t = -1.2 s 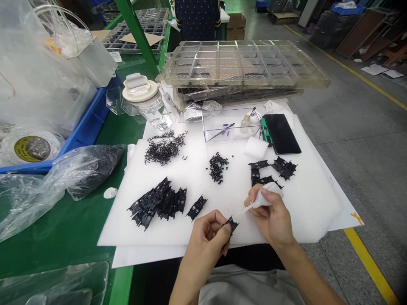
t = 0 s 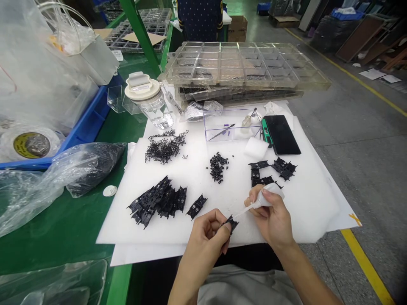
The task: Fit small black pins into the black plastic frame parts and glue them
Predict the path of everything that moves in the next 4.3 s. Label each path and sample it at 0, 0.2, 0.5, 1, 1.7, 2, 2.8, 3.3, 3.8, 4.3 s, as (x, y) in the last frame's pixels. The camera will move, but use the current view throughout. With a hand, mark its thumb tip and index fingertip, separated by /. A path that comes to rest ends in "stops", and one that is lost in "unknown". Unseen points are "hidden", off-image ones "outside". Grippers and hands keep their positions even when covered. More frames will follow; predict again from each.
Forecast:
black plastic frame part: (231, 225) (231, 224) (229, 223) (229, 224) (224, 225) (216, 221) (189, 155) (216, 72) (210, 76) (203, 71)
white glue bottle: (267, 195) (267, 195) (269, 195) (269, 196) (258, 209) (242, 221) (235, 224) stops
thin metal rod: hidden hidden hidden hidden hidden hidden (249, 116) (289, 17) (253, 20) (245, 33)
left hand: (233, 221)/(226, 234) (232, 221)/(226, 234) (231, 220)/(225, 232) (231, 220)/(224, 232) (225, 220)/(218, 232) (217, 215)/(211, 231) (191, 154)/(184, 167) (215, 71)/(207, 88) (213, 68)/(202, 91) (205, 64)/(194, 86)
right hand: (262, 188)/(254, 203) (261, 189)/(254, 203) (264, 189)/(257, 206) (264, 190)/(257, 207) (249, 215)/(245, 201) (235, 220)/(224, 207) (250, 109)/(250, 111) outside outside outside

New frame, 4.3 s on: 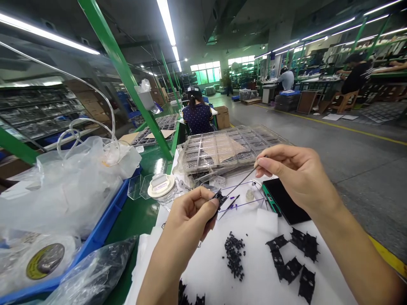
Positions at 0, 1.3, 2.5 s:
black plastic frame part: (219, 199) (208, 186) (174, 219)
thin metal rod: (240, 182) (251, 186) hidden
left hand: (220, 196)/(215, 209) (211, 186)/(211, 194) (181, 221)/(172, 218)
right hand: (257, 162)/(258, 162) (253, 178)/(251, 180) (286, 201)/(287, 196)

